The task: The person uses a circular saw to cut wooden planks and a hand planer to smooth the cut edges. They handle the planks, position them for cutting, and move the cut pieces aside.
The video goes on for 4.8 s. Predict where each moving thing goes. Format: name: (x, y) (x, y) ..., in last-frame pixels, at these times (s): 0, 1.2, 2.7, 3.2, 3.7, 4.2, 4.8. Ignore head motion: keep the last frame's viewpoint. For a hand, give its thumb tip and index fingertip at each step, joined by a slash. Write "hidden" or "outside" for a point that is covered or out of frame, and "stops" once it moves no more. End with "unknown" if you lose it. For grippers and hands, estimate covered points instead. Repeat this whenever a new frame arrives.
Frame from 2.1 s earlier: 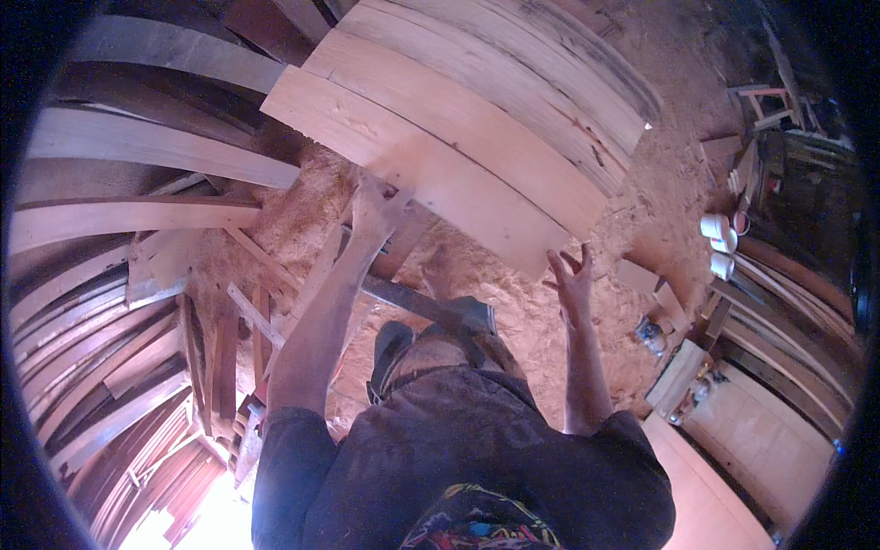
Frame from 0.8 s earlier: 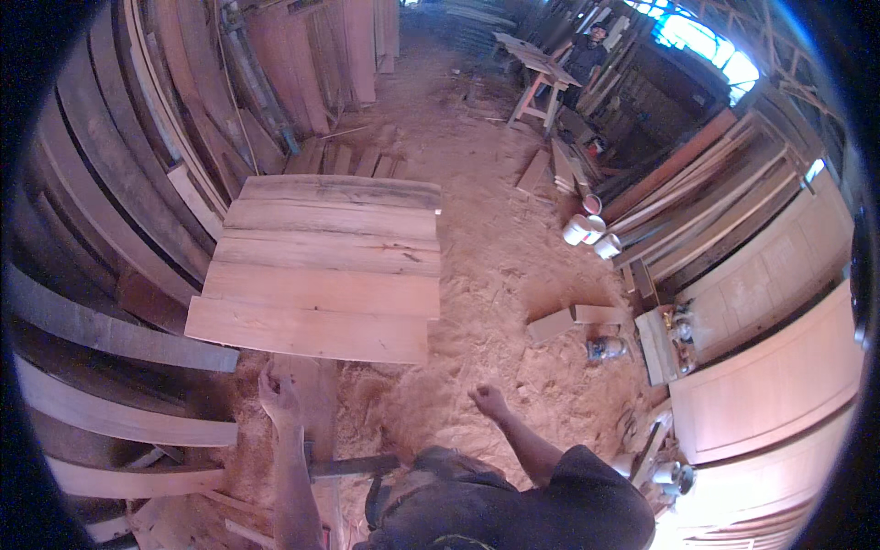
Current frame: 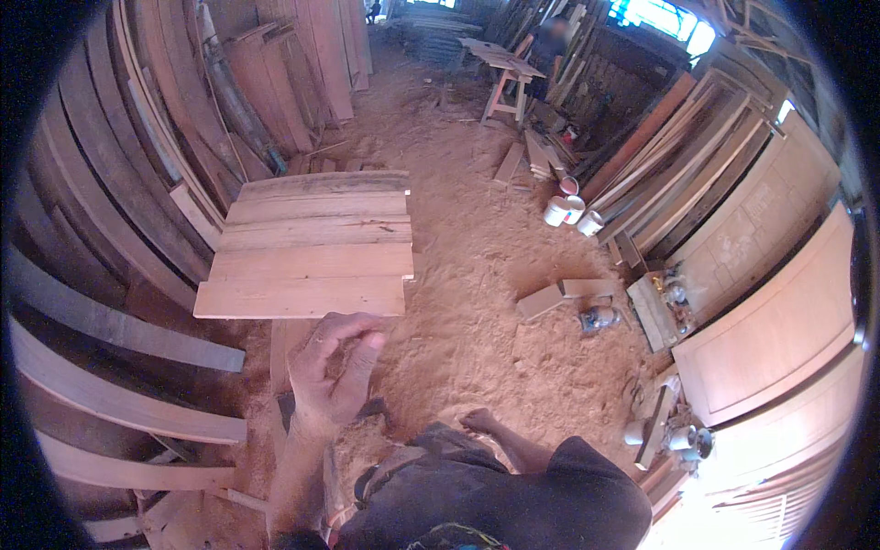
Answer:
dark hatchet: (360, 408) (360, 408) (310, 414) (304, 442) stops
left hand: (373, 337)/(370, 322) outside (370, 522)/(367, 520) (412, 536)/(408, 534) outside outside outside
right hand: (453, 421)/(458, 423) (447, 419)/(451, 418) (302, 387)/(299, 375) (307, 332)/(307, 311) (303, 535)/(279, 517) outside/(294, 539) outside/(309, 543)

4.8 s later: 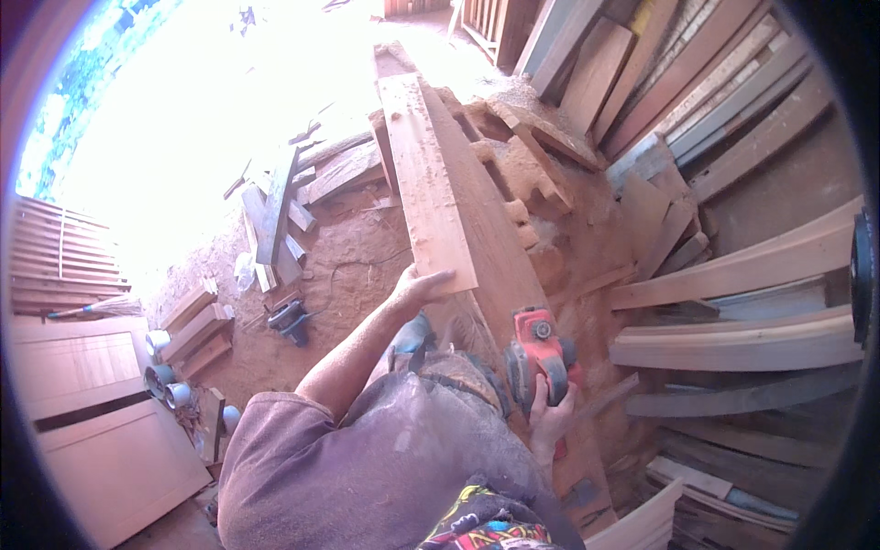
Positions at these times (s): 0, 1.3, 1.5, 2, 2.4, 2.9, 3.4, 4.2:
red electric hand planer: (540, 360) (540, 355) (543, 362) (543, 362) (543, 362) (543, 362) (542, 358) (446, 191)
metal try square: (604, 402) (604, 402) (604, 402) (582, 419) (645, 360) (497, 239) (480, 225) (317, 292)
long light wooden board: (428, 179) (416, 167) (427, 173) (422, 166) (429, 163) (436, 156) stops
left hand: (451, 270)/(448, 264) (436, 241)/(434, 236) (442, 256)/(422, 226) (456, 268)/(456, 221) (481, 279)/(482, 234) (447, 234)/(454, 221) (438, 237)/(444, 228) (305, 302)/(304, 299)
right hand: (541, 380)/(556, 384) (528, 381)/(544, 368) (568, 407)/(572, 404) (561, 417)/(573, 423) (625, 376)/(614, 358) (558, 353)/(568, 344) (548, 371)/(532, 383) (457, 180)/(458, 209)

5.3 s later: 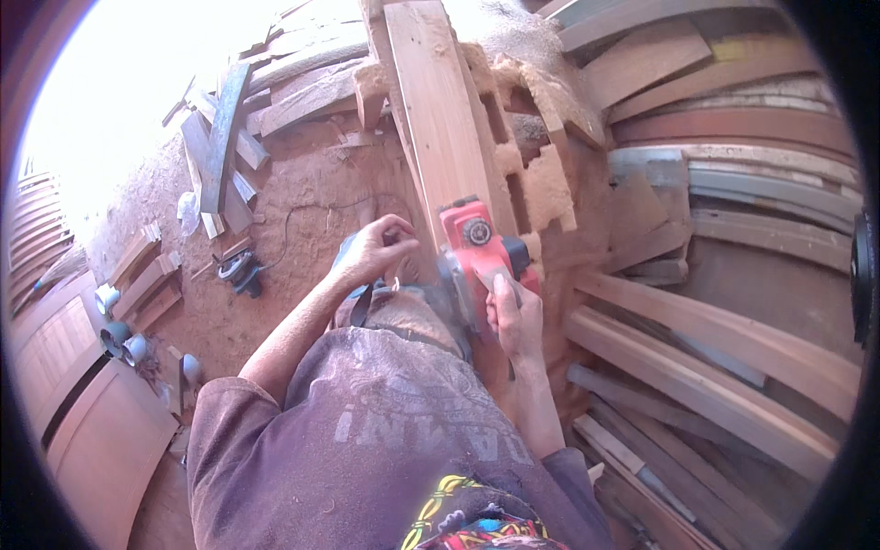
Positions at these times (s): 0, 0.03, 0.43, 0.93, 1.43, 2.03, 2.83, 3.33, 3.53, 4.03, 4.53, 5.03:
red electric hand planer: (481, 264) (481, 252) (447, 115) (464, 59) (488, 338) (453, 141) (531, 382) (518, 371) (507, 360) (481, 300) (449, 126) (508, 329)
metal try square: hidden hidden (390, 204) hidden hidden hidden (372, 278) (488, 254) (486, 249) (351, 216) (312, 231) (319, 241)
left hand: (413, 246)/(406, 235) (418, 248)/(412, 235) (436, 243)/(427, 228) (437, 241)/(427, 220) (361, 248)/(352, 248) (317, 247)/(318, 245) (342, 228)/(344, 214) (429, 239)/(438, 225) (426, 240)/(434, 224) (292, 234)/(298, 214) (270, 260)/(274, 246) (282, 245)/(287, 236)
right hand: (502, 283)/(491, 308) (501, 271)/(490, 297) (468, 108)/(464, 144) (474, 24)/(461, 56) (502, 355)/(492, 371) (466, 109)/(450, 130) (541, 395)/(524, 392) (519, 390)/(508, 378) (503, 380)/(499, 371) (486, 308)/(480, 321) (455, 100)/(444, 119) (521, 342)/(510, 348)

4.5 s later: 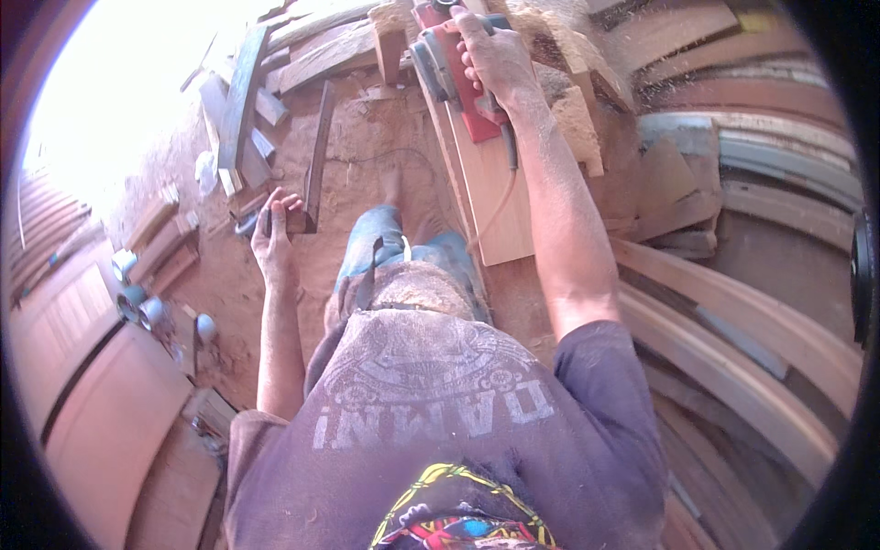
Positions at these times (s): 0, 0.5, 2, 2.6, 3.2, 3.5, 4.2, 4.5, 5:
red electric hand planer: (461, 62) (528, 283) (529, 343) (539, 342) (540, 334) stops
metal try square: (316, 172) (326, 185) (436, 0) (295, 97) hidden hidden hidden (432, 200) (524, 232)
long light wooden board: (478, 148) (478, 148) (473, 106) (510, 144) (473, 183) (435, 160) (473, 122) stops
left hand: (274, 206)/(280, 193) (290, 194)/(296, 186) (414, 92)/(496, 58) (396, 136)/(374, 70) (392, 240)/(384, 237) (392, 219)/(387, 223) (407, 163)/(389, 153) (355, 224)/(357, 168) (458, 249)/(469, 240)
right hand: (465, 32)/(455, 55) (541, 298)/(529, 305) (540, 363)/(519, 363) (539, 356)/(522, 358) (550, 347)/(536, 354) (552, 345)/(540, 350) (546, 345)/(534, 357) (545, 346)/(533, 350) (546, 349)/(530, 349)

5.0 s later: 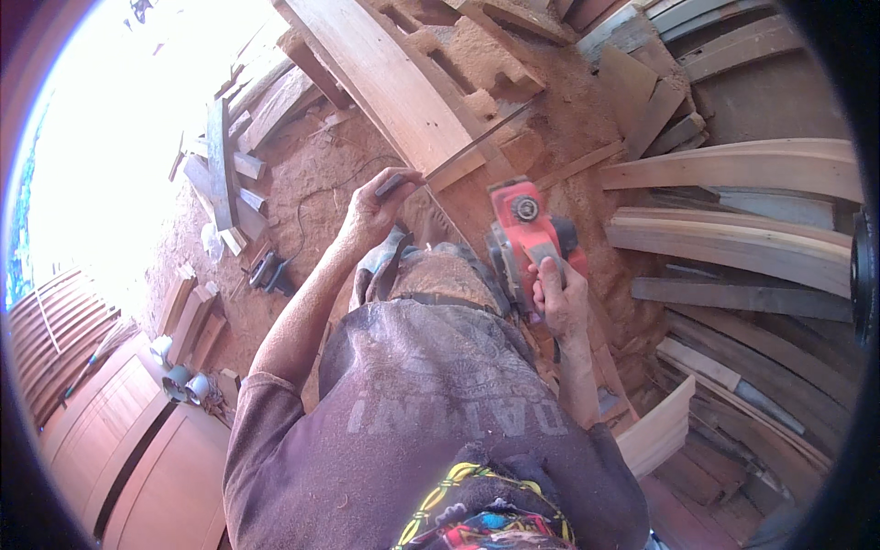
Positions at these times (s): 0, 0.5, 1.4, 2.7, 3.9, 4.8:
red electric hand planer: (531, 247) (462, 183) (478, 201) (503, 176) (452, 176) (464, 201)
metal try square: (465, 148) (312, 171) (302, 180) (365, 131) (309, 164) (305, 179)
left hand: (407, 186)/(417, 177) (271, 218)/(276, 203) (271, 213)/(275, 204) (304, 177)/(309, 160) (270, 210)/(271, 198) (278, 214)/(280, 205)
right hand: (541, 258)/(529, 271) (475, 177)/(479, 205) (495, 206)/(501, 235) (530, 173)/(511, 196) (458, 168)/(464, 186) (476, 207)/(485, 233)

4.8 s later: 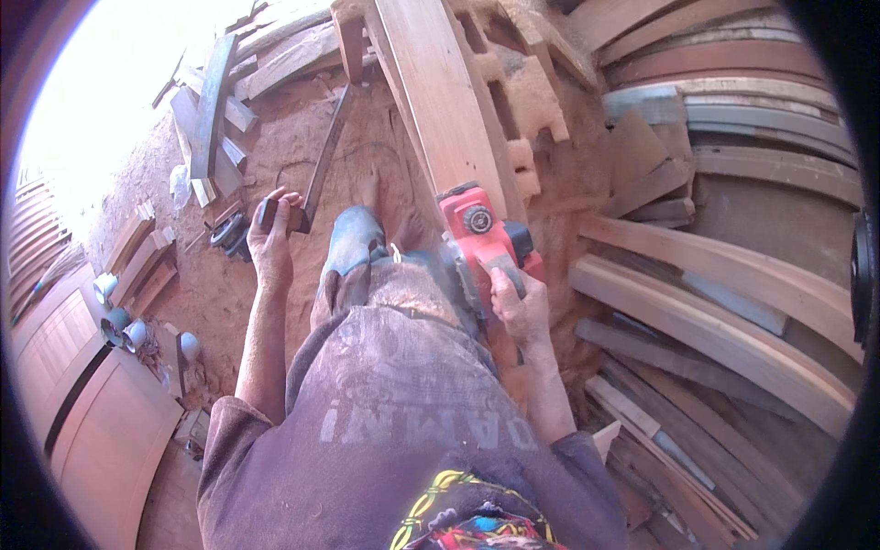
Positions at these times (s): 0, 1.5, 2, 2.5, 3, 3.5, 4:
red electric hand planer: (485, 254) (461, 118) (509, 172) (548, 312) (520, 281) (475, 220) (407, 55)
metal try square: (319, 172) (285, 175) (338, 146) (478, 189) (451, 111) (437, 60) (260, 94)
left hand: (282, 204)/(284, 192) (253, 208)/(254, 196) (279, 185)/(284, 168) (413, 203)/(421, 193) (390, 119)/(397, 104) (375, 63)/(382, 55) (224, 129)/(228, 122)
right hand: (497, 266)/(495, 288) (478, 97)/(466, 111) (555, 171)/(521, 180) (565, 318)/(540, 317) (526, 296)/(511, 296) (481, 234)/(478, 241) (413, 39)/(418, 71)

